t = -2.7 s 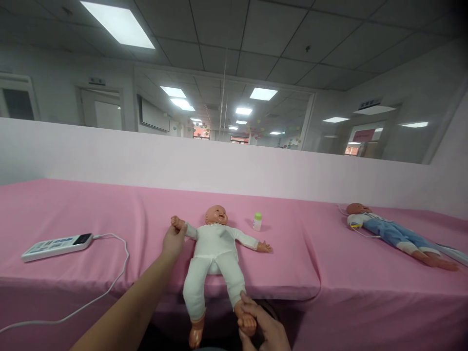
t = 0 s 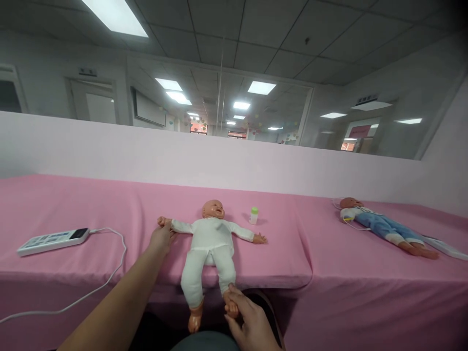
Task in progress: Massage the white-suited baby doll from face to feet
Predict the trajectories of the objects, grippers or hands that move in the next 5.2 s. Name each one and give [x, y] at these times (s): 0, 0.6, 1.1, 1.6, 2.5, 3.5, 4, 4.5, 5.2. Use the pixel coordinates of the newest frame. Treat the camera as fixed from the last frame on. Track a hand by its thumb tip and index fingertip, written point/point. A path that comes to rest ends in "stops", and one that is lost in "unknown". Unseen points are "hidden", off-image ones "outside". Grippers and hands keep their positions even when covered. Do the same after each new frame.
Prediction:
left hand: [172, 218]/[173, 222] [210, 231]/[212, 232] [183, 216]/[184, 222] [193, 219]/[192, 219] unknown
right hand: [234, 317]/[225, 296] [227, 255]/[224, 237] [240, 292]/[235, 270] [239, 296]/[235, 274] [244, 301]/[239, 279] [227, 267]/[220, 248] [238, 313]/[230, 291] [236, 276]/[229, 256] [239, 289]/[233, 266]

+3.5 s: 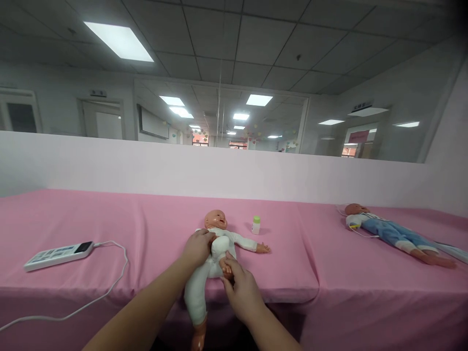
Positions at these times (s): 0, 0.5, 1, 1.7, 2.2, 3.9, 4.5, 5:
left hand: [212, 243]/[217, 240] [178, 231]/[179, 233] [204, 230]/[203, 230] [193, 228]/[192, 231] [185, 229]/[184, 232] [212, 240]/[212, 239] [184, 231]/[186, 237] [172, 241]/[161, 239]
right hand: [230, 279]/[223, 259] [242, 330]/[234, 306] [239, 289]/[232, 267] [243, 303]/[235, 278] [243, 324]/[236, 300] [233, 278]/[226, 256] [240, 330]/[229, 297] outside/[235, 319]

